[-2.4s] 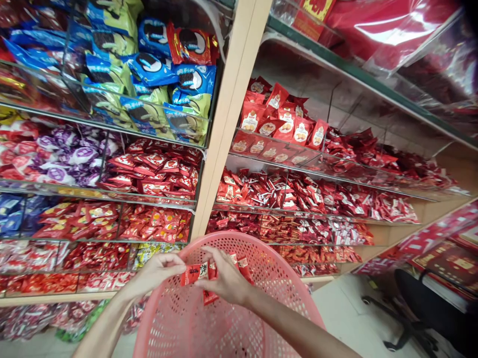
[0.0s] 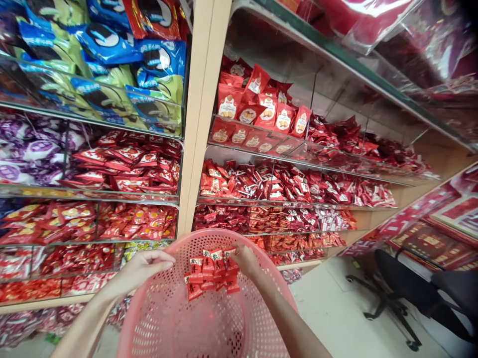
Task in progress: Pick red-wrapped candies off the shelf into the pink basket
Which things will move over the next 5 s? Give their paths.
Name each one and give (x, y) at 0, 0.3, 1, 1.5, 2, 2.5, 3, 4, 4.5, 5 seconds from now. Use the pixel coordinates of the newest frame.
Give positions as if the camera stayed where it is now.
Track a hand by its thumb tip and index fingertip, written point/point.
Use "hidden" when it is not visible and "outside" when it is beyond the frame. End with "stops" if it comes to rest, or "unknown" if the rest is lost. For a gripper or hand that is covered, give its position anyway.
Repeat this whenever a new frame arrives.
pink perforated plastic basket: (211, 309) (211, 310) (214, 300) (214, 287) (214, 285) (217, 288) (214, 306) (214, 312) stops
red-wrapped candy with cream label: hidden hidden hidden hidden hidden (226, 170) (223, 294) (231, 257) (227, 256) hidden
right hand: (233, 254)/(231, 247) (229, 255)/(230, 245) (212, 277)/(210, 253) (225, 197)/(225, 194) (205, 170)/(219, 167) (225, 163)/(230, 174) (228, 297)/(225, 282) (235, 240)/(225, 244) (230, 244)/(222, 243) (217, 276)/(211, 249)

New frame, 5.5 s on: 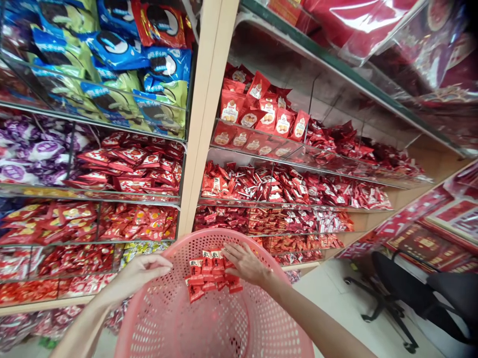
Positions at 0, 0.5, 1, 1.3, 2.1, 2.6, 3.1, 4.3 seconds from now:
pink perforated plastic basket: (214, 308) (214, 307) (215, 297) (215, 300) (216, 288) (213, 297) (214, 306) (211, 307)
red-wrapped candy with cream label: hidden hidden hidden hidden hidden hidden (232, 189) (206, 253)
left hand: (171, 268)/(172, 269) (171, 267)/(173, 268) (171, 256)/(175, 237) (195, 241)/(204, 230) (216, 234)/(219, 224) (217, 237)/(219, 222) (212, 232)/(219, 224) (214, 227)/(220, 226)
right hand: (226, 273)/(221, 251) (230, 261)/(227, 240) (260, 247)/(255, 242) (261, 248)/(255, 243) (243, 200)/(239, 200) (219, 181)/(221, 182) (246, 185)/(241, 188) (204, 256)/(201, 246)

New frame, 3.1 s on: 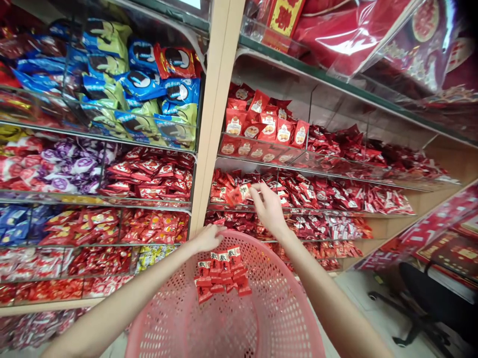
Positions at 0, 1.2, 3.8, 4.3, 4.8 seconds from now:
red-wrapped candy with cream label: (239, 195) (216, 256) (233, 246) (235, 243) (237, 242)
left hand: (221, 237)/(228, 228) (223, 231)/(229, 231) (233, 246)/(217, 251) unknown
right hand: (252, 191)/(248, 194) (214, 259)/(211, 250) (244, 238)/(239, 241) (247, 236)/(242, 241) (240, 243)/(237, 244)

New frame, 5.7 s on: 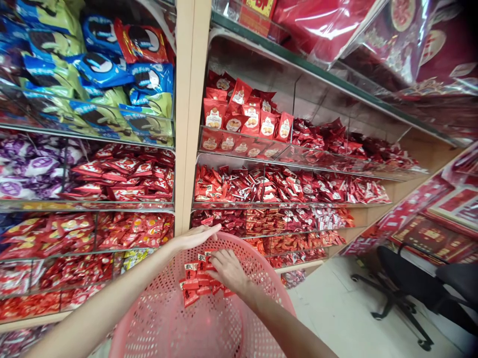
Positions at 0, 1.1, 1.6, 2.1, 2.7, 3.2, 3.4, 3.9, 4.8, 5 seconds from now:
pink perforated plastic basket: (206, 311) (212, 297) (211, 299) (211, 302) (210, 306) (209, 309) stops
red-wrapped candy with cream label: hidden (223, 190) (234, 187) (220, 243) (216, 245) (214, 259) (214, 260) (213, 257) (214, 255) (227, 254)
right hand: (207, 273)/(210, 263) (220, 186)/(228, 193) (237, 185)/(238, 193) (226, 249)/(227, 252) (220, 248)/(221, 256) (214, 267)/(215, 280) (214, 267)/(214, 281) (217, 263)/(211, 283) (217, 254)/(221, 262) (227, 251)/(233, 260)

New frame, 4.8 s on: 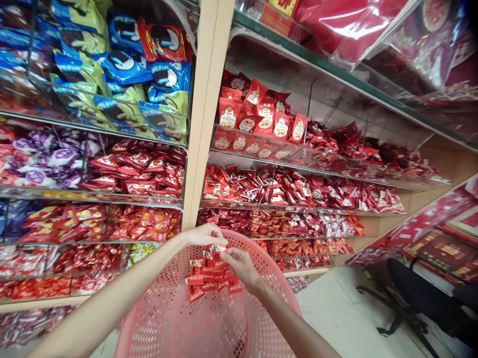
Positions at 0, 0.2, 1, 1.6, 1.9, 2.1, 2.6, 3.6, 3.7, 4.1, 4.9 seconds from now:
pink perforated plastic basket: (212, 309) (211, 309) (213, 312) (213, 311) (213, 306) (211, 303) (211, 301) (215, 300) (215, 300) (211, 301) (211, 306)
red-wrapped candy with cream label: (219, 253) (232, 253) hidden hidden hidden hidden hidden hidden hidden hidden hidden
red-wrapped candy with cream label: hidden hidden hidden hidden hidden hidden hidden (229, 188) (230, 186) (235, 228) (230, 243)
left hand: (229, 242)/(222, 246) (230, 235)/(224, 243) (228, 228)/(226, 241) (227, 225)/(226, 242) (227, 225)/(226, 243) (228, 224)/(226, 242) (226, 225)/(225, 242) (227, 224)/(225, 243) (227, 225)/(225, 243) (223, 221)/(220, 240) (227, 236)/(213, 241)
right hand: (223, 252)/(226, 261) (232, 250)/(238, 260) (202, 262)/(203, 254) (199, 279)/(201, 268) (200, 275)/(201, 265) (196, 279)/(201, 260) (224, 215)/(225, 218) (226, 194)/(228, 182) (228, 190)/(229, 180) (235, 227)/(237, 219) (234, 247)/(233, 259)

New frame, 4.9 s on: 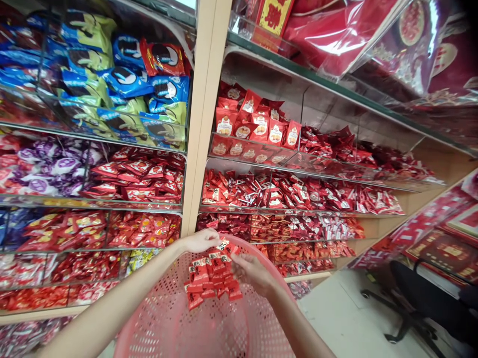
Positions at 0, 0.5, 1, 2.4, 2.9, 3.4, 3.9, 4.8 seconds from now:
pink perforated plastic basket: (211, 312) (210, 314) (210, 313) (210, 308) (213, 302) (212, 293) (213, 294) (211, 315)
red-wrapped candy with cream label: (229, 248) (229, 249) (228, 251) (216, 259) hidden hidden hidden hidden
red-wrapped candy with cream label: hidden hidden hidden hidden hidden hidden (220, 182) (230, 237)
left hand: (226, 241)/(212, 245) (225, 241)/(212, 246) (225, 243)/(211, 247) (226, 232)/(223, 240) (224, 229)/(225, 242) (222, 231)/(223, 238) (222, 231)/(222, 233) (223, 245)/(216, 249)
right hand: (233, 251)/(233, 263) (234, 260)/(236, 267) (224, 259)/(229, 239) (217, 255)/(225, 247) (232, 205)/(237, 209) (219, 179)/(222, 175) (219, 180)/(221, 181) (238, 237)/(240, 240)

